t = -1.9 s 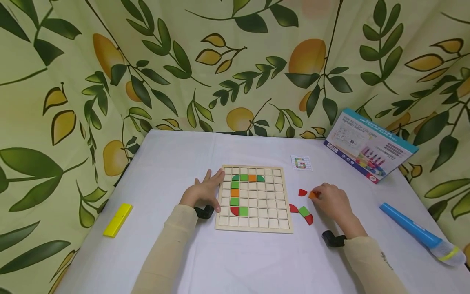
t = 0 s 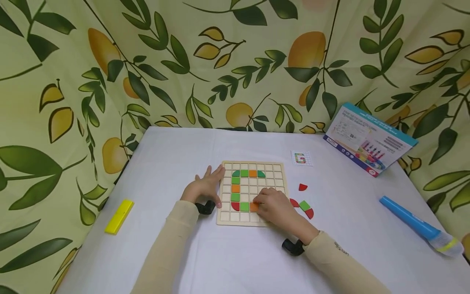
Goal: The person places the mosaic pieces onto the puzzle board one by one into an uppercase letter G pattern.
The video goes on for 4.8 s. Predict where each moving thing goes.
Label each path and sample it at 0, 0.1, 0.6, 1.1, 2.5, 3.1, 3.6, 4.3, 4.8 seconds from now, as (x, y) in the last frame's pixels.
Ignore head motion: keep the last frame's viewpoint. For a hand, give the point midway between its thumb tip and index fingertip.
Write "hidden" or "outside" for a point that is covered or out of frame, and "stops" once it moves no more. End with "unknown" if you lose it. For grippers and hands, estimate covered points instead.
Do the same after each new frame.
red quarter-circle tile: (294, 203) (294, 203) (294, 203) (294, 200) (276, 202) (263, 206) stops
green square tile: (304, 206) (304, 206) (304, 206) (304, 206) (304, 206) (304, 206) (305, 203) (307, 199) (273, 193)
right hand: (259, 207) (266, 205) (297, 199) (295, 203) (276, 206) (261, 210) (294, 202) (307, 202) (273, 195)

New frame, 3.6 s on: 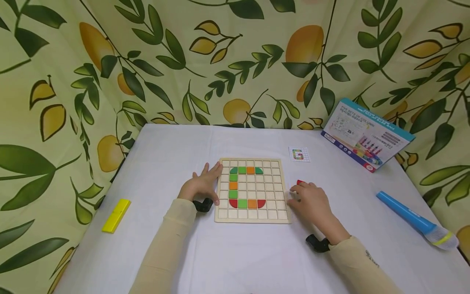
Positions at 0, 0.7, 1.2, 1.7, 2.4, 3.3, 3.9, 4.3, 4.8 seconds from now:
green square tile: (304, 200) (305, 196) (271, 190) (261, 193) stops
red quarter-circle tile: (308, 210) (308, 210) (308, 210) (308, 210) (308, 210) (305, 207) (305, 209) (304, 204) (274, 189)
right hand: (292, 199) (305, 198) (271, 192) (259, 196) (284, 183) (304, 213) (306, 214) (306, 210) (276, 194)

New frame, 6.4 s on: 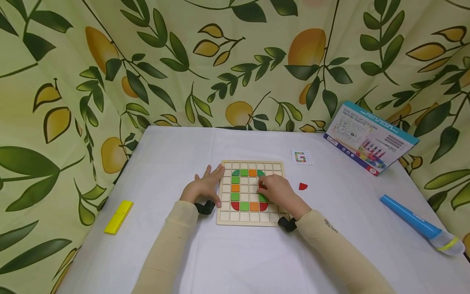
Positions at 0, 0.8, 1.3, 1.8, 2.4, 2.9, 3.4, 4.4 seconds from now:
red quarter-circle tile: (303, 186) (303, 186) (303, 186) (301, 186) (303, 189) (301, 187) (260, 184) (253, 188)
right hand: (260, 191) (272, 184) (310, 189) (303, 190) (306, 192) (303, 190) (261, 187) (255, 191)

